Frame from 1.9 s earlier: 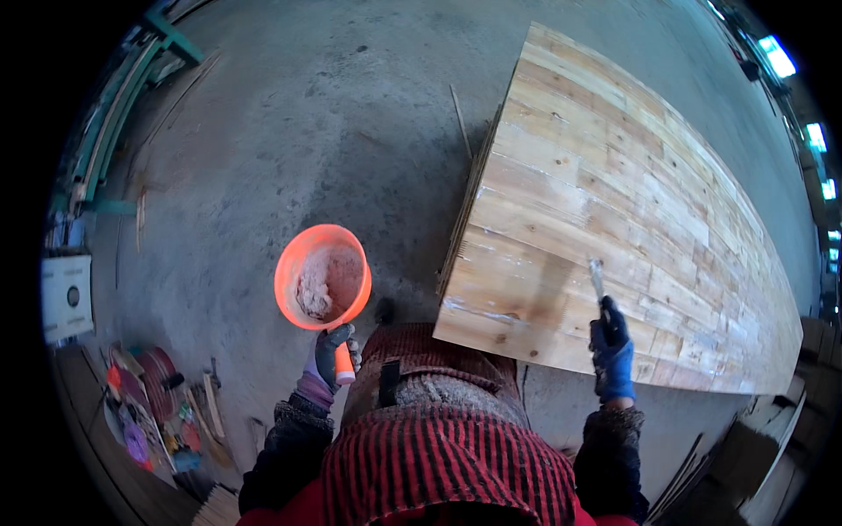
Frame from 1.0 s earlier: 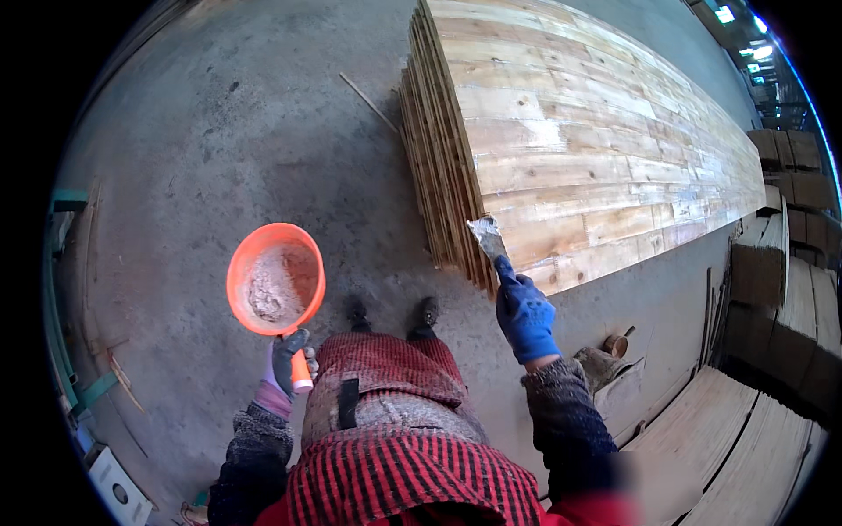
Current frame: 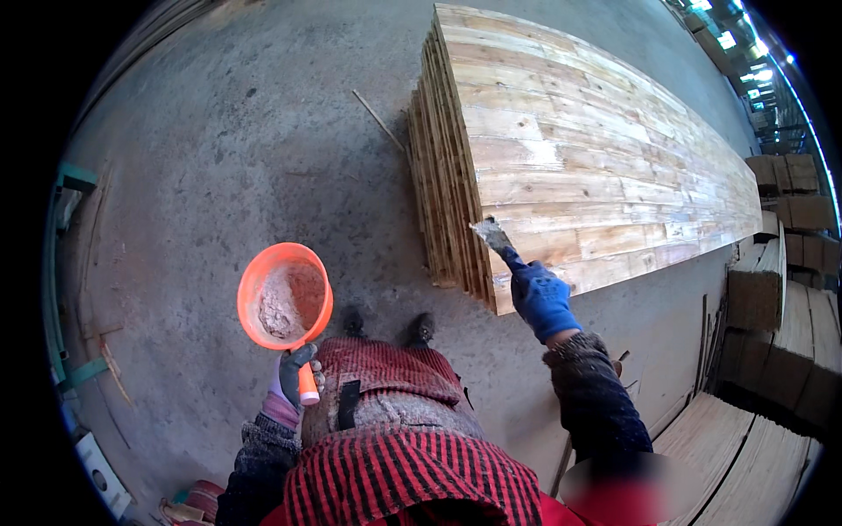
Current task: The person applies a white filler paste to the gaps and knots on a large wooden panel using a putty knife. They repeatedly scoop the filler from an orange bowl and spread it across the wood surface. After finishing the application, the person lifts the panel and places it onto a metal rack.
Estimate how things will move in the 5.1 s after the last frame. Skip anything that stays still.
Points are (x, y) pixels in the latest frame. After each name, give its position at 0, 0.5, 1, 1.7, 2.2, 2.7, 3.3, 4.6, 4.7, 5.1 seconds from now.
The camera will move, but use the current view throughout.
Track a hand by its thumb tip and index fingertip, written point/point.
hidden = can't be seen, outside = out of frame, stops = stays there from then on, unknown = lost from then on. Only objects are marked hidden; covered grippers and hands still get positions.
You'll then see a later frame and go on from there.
orange bowl with handle: (286, 296) (291, 304) (294, 302) (294, 301) (297, 300) (296, 295) (343, 283) (687, 268) (698, 326) (724, 377)
putty knife: (501, 245) (509, 243) (491, 258) (502, 244) (514, 258) (533, 241) (538, 273) (631, 289) (641, 322) (647, 349)
left hand: (309, 348)/(312, 348) (313, 352)/(316, 352) (319, 353)/(319, 352) (319, 354)/(319, 353) (320, 354)/(321, 353) (317, 351)/(319, 352) (334, 346)/(333, 348) (544, 319)/(530, 319) (567, 357)/(554, 356) (623, 386)/(612, 388)
right hand: (522, 280)/(514, 253) (525, 279)/(521, 252) (516, 279)/(509, 264) (525, 271)/(515, 251) (528, 280)/(521, 260) (548, 270)/(542, 250) (556, 298)/(551, 283) (620, 333)/(639, 310) (628, 361)/(645, 341) (662, 408)/(672, 397)

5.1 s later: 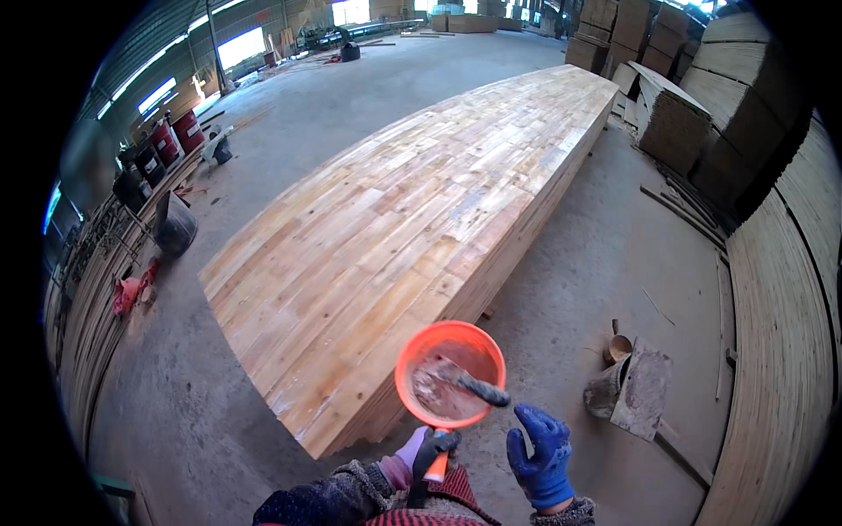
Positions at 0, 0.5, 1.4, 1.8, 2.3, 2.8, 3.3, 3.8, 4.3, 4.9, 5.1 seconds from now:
orange bowl with handle: (450, 375) (650, 328) (664, 395) (616, 481) hidden hidden hidden hidden hidden hidden hidden
putty knife: (467, 381) (635, 354) (661, 399) hidden hidden hidden hidden hidden hidden hidden hidden
left hand: (459, 438)/(459, 445) (621, 390)/(614, 390) outside outside outside (128, 461)/(130, 457) (134, 458)/(136, 459) unknown
right hand: (509, 434)/(513, 412) (614, 403)/(604, 405) (612, 414)/(611, 418) (415, 487)/(411, 481) (189, 455)/(188, 453) (152, 371)/(156, 374) (100, 352)/(102, 354) (91, 349)/(93, 349) (69, 368)/(71, 370) unknown

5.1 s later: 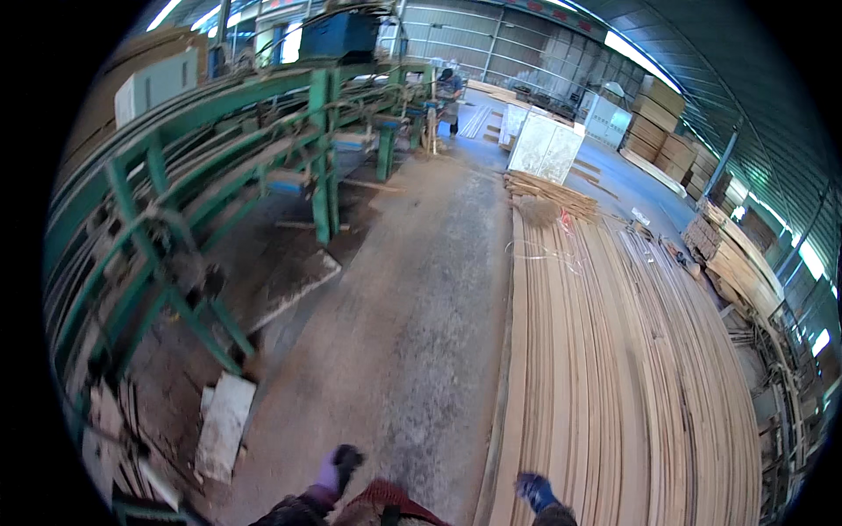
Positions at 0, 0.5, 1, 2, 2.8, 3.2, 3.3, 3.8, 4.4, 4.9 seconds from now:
left hand: (359, 457)/(362, 455) (420, 282)/(420, 284) (456, 184)/(456, 186) (476, 118)/(476, 119) (485, 107)/(485, 107) (485, 99)/(485, 100) (483, 97)/(483, 99) (481, 94)/(481, 95) (468, 94)/(468, 95) (466, 84)/(466, 85)
right hand: (529, 477)/(526, 476) (551, 348)/(548, 349) (539, 226)/(536, 228) (523, 161)/(521, 162) (511, 134)/(509, 135) (508, 129)/(507, 130) (507, 122)/(505, 122) (504, 117)/(504, 119) (489, 102)/(488, 103) (487, 103)/(486, 104)

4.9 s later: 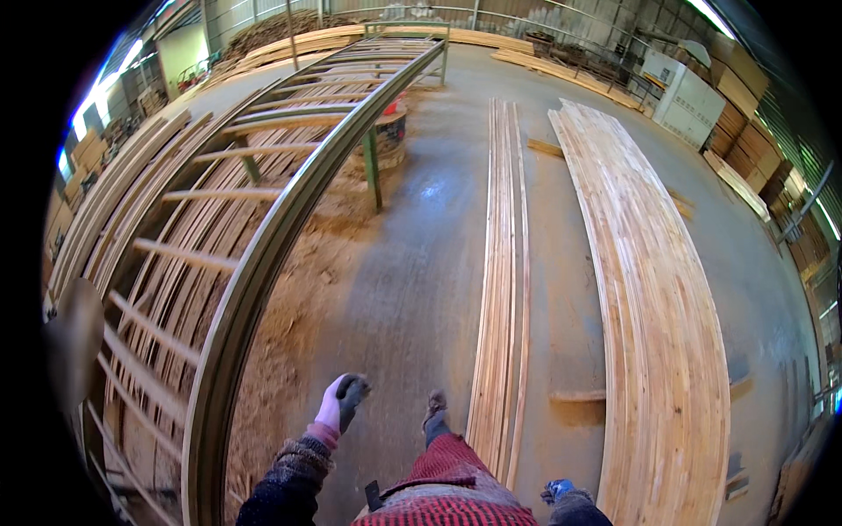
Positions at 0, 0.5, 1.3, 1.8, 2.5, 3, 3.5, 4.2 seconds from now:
long wooden panel with white streaks: (649, 250) (649, 250) (649, 250) (649, 250) (649, 250) (649, 250) (649, 250) (591, 109)
left hand: (358, 389)/(363, 391) (320, 282)/(321, 284) (400, 112)/(401, 113) (455, 58)/(455, 58) (500, 48)/(501, 49) (519, 70)/(518, 70) (550, 76)/(549, 78) (582, 105)/(581, 106)
right hand: (544, 483)/(539, 490) (467, 199)/(466, 202) (485, 114)/(483, 117) (505, 110)/(503, 112) (538, 84)/(536, 86) (552, 93)/(549, 95) (552, 98)/(550, 101) (549, 92)/(547, 94)

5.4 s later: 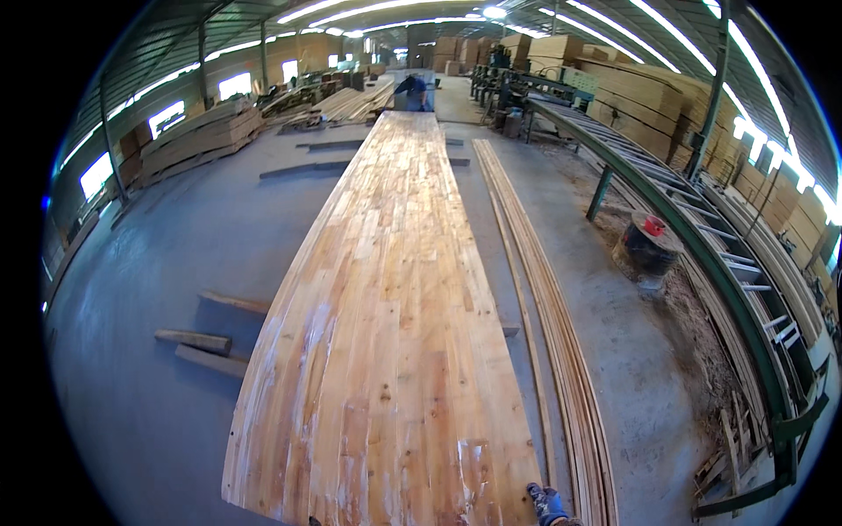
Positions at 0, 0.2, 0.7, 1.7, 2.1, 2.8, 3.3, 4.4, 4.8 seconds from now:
long wooden panel with white streaks: (395, 250) (379, 266) (376, 268) (415, 303) (398, 275) (486, 245) (578, 246) (616, 220) (584, 208)
left hand: (294, 511)/(314, 514) (295, 512)/(315, 517) outside (318, 489)/(339, 498) (322, 485)/(343, 494) (367, 516)/(390, 515) outside unknown
right hand: (519, 490)/(512, 491) (517, 493)/(514, 493) (512, 491)/(515, 498) (523, 508)/(525, 514) (509, 505)/(513, 512) (613, 505)/(608, 510) (729, 454)/(724, 460) (729, 398)/(724, 403) (700, 380)/(697, 385)

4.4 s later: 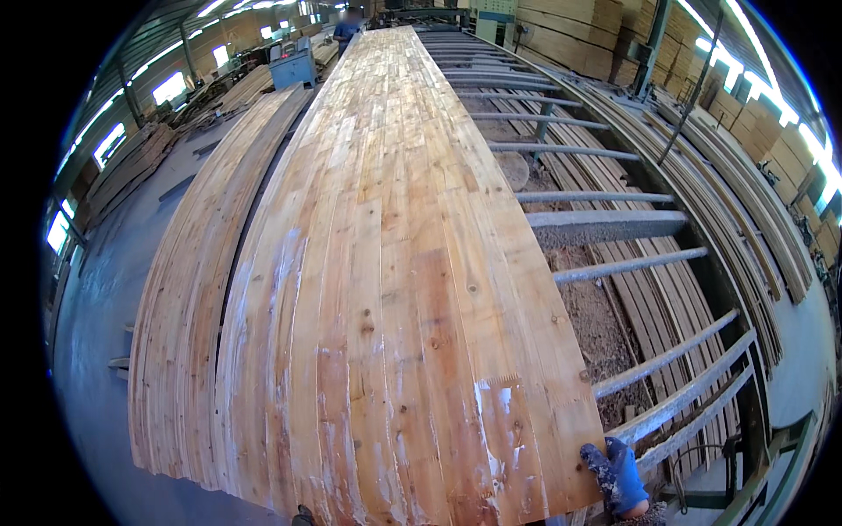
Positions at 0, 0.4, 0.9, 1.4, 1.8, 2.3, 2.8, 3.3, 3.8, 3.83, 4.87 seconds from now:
long wooden panel with white streaks: (392, 178) (391, 158) (364, 195) (354, 240) (361, 245) (357, 239) (371, 252) (346, 242) (349, 248) (348, 245) (321, 273)
right hand: (587, 452)/(586, 449) (570, 395)/(570, 398) (567, 381)/(568, 390) (584, 375)/(594, 357) (589, 368)/(586, 377) (597, 372)/(611, 359) (556, 403)/(575, 377) (549, 405)/(573, 380) (565, 411)/(586, 389) (565, 411)/(586, 389) (573, 403)/(590, 382)

